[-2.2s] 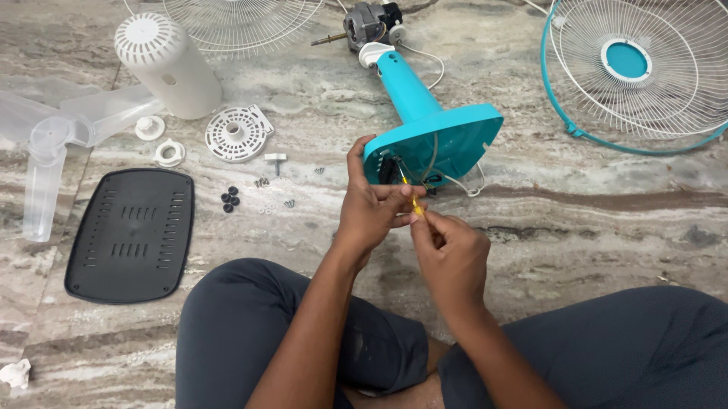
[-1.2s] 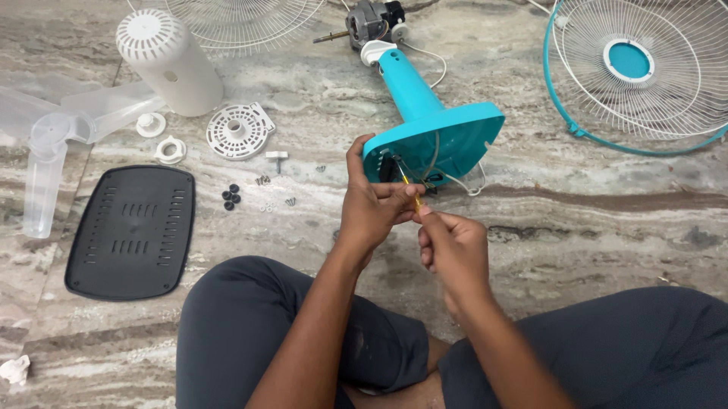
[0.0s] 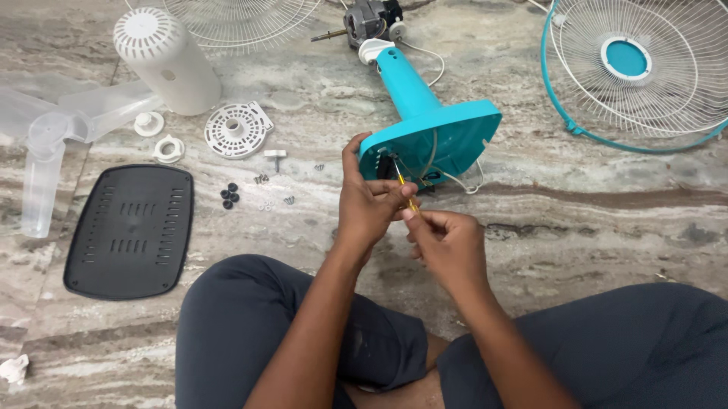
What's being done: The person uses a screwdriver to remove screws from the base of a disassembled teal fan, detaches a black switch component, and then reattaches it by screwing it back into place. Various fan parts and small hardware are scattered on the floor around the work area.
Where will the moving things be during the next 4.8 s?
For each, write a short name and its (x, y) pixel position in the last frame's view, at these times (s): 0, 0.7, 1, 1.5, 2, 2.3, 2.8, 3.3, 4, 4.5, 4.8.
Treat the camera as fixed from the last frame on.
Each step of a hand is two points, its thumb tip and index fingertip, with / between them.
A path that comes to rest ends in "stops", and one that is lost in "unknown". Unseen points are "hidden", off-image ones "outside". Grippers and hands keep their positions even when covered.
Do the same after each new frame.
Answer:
left hand: (412, 186)/(368, 138) (412, 185)/(367, 139) (408, 186)/(367, 139) (390, 168)/(367, 136) (393, 172)/(364, 131) (377, 153)/(361, 128) (366, 152)/(370, 139) (366, 155)/(371, 141) (384, 162)/(366, 138) (379, 159)/(369, 141) (377, 157)/(369, 141)
right hand: (406, 215)/(404, 222) (411, 207)/(413, 230) (406, 215)/(411, 230) (410, 208)/(407, 227) (428, 199)/(416, 211) (416, 206)/(429, 207) (407, 212)/(418, 219) (416, 206)/(402, 223) (400, 216)/(412, 221) (400, 210)/(411, 224) (408, 204)/(402, 232)

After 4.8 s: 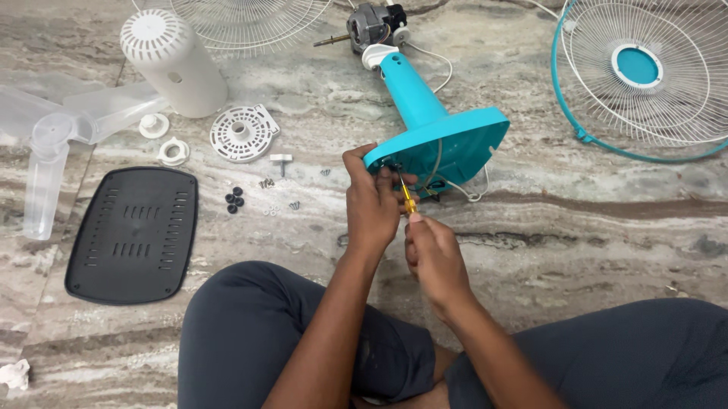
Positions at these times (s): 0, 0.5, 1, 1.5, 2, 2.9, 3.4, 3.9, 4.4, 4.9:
left hand: (385, 168)/(378, 151) (392, 172)/(376, 146) (396, 177)/(377, 148) (398, 180)/(376, 149) (408, 177)/(377, 145) (389, 175)/(376, 149) (399, 171)/(378, 144) (386, 164)/(378, 149) (375, 153)/(378, 148) (384, 160)/(379, 143)
right hand: (416, 216)/(409, 243) (425, 204)/(412, 227) (414, 210)/(421, 220) (431, 204)/(422, 220) (414, 208)/(413, 217) (433, 206)/(420, 221) (413, 210)/(420, 205) (411, 210)/(423, 220) (427, 203)/(422, 220) (428, 201)/(416, 217)

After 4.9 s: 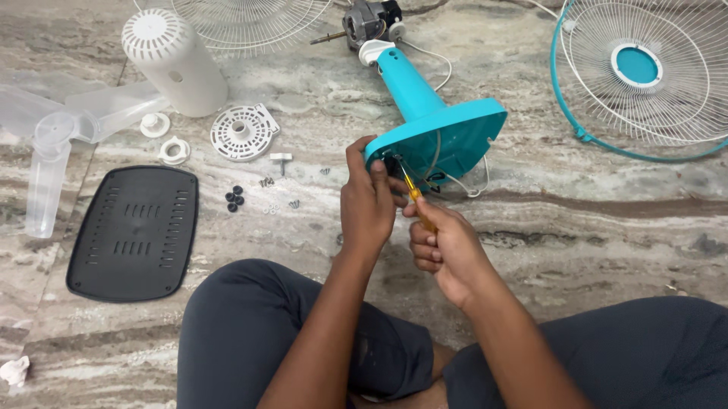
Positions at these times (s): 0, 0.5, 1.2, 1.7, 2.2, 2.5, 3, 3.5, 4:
yellow-handled screwdriver: (416, 195) (442, 184) (429, 185) (421, 191) (429, 197) (428, 195) (430, 203) (422, 220) (410, 199)
small metal screw: hidden hidden (384, 174) (341, 201) hidden hidden hidden hidden hidden
left hand: (382, 158)/(376, 142) (387, 180)/(384, 184) (388, 183)/(383, 181) (335, 201)/(326, 194) (285, 199)/(276, 188) (280, 188)/(276, 185) (352, 216)/(343, 212) (396, 224)/(379, 224) (385, 208)/(357, 178)
right hand: (425, 200)/(413, 215) (440, 191)/(432, 201) (438, 191)/(420, 204) (416, 206)/(408, 198) (424, 214)/(418, 196) (423, 211)/(416, 194) (411, 210)/(410, 213) (401, 217)/(393, 217) (383, 194)/(417, 167)

